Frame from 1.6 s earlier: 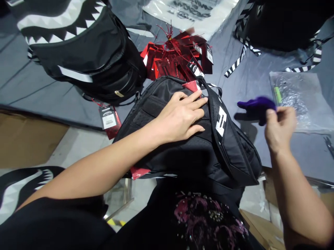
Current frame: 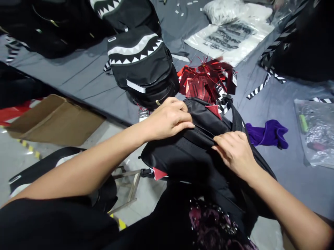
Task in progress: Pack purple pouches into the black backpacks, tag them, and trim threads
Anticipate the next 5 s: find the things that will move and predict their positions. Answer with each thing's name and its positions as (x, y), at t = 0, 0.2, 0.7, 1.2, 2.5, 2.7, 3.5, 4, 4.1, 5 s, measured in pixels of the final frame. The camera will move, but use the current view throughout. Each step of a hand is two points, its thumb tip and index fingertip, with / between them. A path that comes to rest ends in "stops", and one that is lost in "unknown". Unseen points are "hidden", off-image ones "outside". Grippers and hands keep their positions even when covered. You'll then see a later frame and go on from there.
black shark-mouth backpack with striped straps: (201, 156) (200, 157) (202, 156) (203, 154) (202, 153) (200, 152) (197, 150) stops
purple velvet pouch: (267, 134) (267, 134) (267, 134) (267, 134) (278, 134) (266, 131) (218, 118) (219, 119) (223, 122) (228, 120)
left hand: (196, 125)/(190, 123) (210, 130)/(223, 99) (208, 127)/(223, 97) (209, 124)/(220, 101) (210, 124)/(221, 101) (209, 122)/(220, 100) (209, 118)/(220, 100) (208, 117)/(220, 101) (209, 118)/(221, 102) (210, 118)/(223, 103)
right hand: (214, 145)/(213, 141) (212, 150)/(209, 144) (212, 131)/(220, 103) (215, 129)/(220, 106) (306, 131)/(296, 124) unknown

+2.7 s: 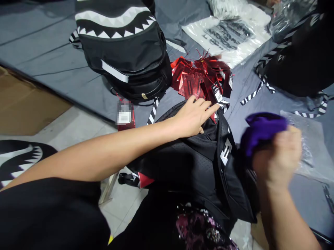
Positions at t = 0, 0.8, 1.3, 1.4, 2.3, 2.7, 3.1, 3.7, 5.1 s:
black shark-mouth backpack with striped straps: (190, 160) (187, 158) (186, 156) (186, 155) (189, 156) (188, 163) (195, 181) (195, 178) (188, 172)
purple velvet pouch: (259, 141) (215, 124) (216, 125) (220, 130) (225, 128) (232, 139) (225, 146) (222, 141) (214, 133)
left hand: (204, 127)/(219, 105) (204, 123)/(219, 105) (204, 122)/(218, 105) (204, 123)/(220, 106) (206, 123)/(221, 108) (196, 130)/(219, 107) (179, 136)/(198, 101) (179, 131)/(200, 103) (175, 125)/(188, 99)

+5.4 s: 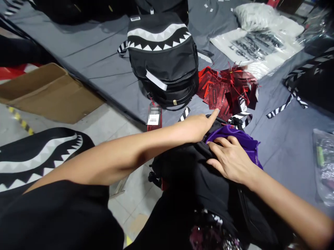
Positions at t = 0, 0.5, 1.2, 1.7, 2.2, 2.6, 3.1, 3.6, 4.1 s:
black shark-mouth backpack with striped straps: (211, 182) (211, 182) (209, 180) (204, 176) (207, 175) (206, 174) (207, 177) (209, 176) (215, 176)
purple velvet pouch: (236, 141) (220, 133) (221, 132) (221, 133) (227, 134) (232, 134) (239, 137) (245, 138) (257, 139)
right hand: (203, 158)/(206, 147) (201, 157)/(204, 144) (200, 157)/(203, 142) (201, 155)/(203, 141) (203, 152)/(204, 142) (204, 151)/(202, 142) (204, 151)/(203, 141) (205, 153)/(205, 141) (247, 156)/(242, 150)

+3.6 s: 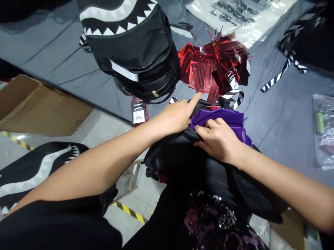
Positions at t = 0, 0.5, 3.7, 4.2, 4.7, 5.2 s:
black shark-mouth backpack with striped straps: (206, 163) (211, 162) (213, 173) (213, 173) (205, 162) (203, 162)
purple velvet pouch: (221, 121) (239, 120) (314, 159) stops
small black card with pink charm: hidden hidden hidden (227, 168) (203, 139) hidden
left hand: (190, 119)/(200, 94) (189, 119)/(200, 94) (293, 195)/(272, 180) (223, 178)/(212, 166) (186, 149)/(179, 132) (187, 145)/(161, 116)
right hand: (194, 143)/(194, 130) (239, 138)/(233, 133) unknown

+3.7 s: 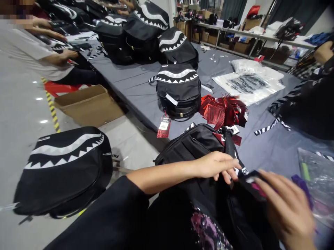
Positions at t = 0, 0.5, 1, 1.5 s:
black shark-mouth backpack with striped straps: (209, 177) (209, 177) (202, 170) (200, 171)
small black card with pink charm: hidden (216, 157) (206, 145) hidden
left hand: (243, 163)/(242, 171) (213, 158)/(208, 155) (194, 148)/(193, 135) (194, 148)/(187, 124)

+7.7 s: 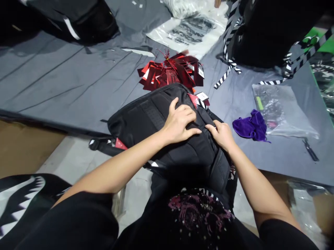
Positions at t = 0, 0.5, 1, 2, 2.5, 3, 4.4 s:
black shark-mouth backpack with striped straps: (172, 132) (165, 126) (170, 134) (172, 135) (178, 134) (179, 138) (160, 127)
purple velvet pouch: (250, 126) (249, 124) (249, 129) (210, 117) (213, 119) (215, 123) (210, 119)
left hand: (203, 129)/(196, 122) (200, 127)/(195, 123) (199, 125)/(198, 118) (196, 126)/(195, 122) (194, 122)/(197, 121) stops
right hand: (206, 124)/(210, 128) (253, 126)/(251, 122) (264, 115)/(260, 119) (201, 130)/(198, 120) (201, 132)/(202, 114) (199, 131)/(198, 114) (215, 116)/(212, 118)

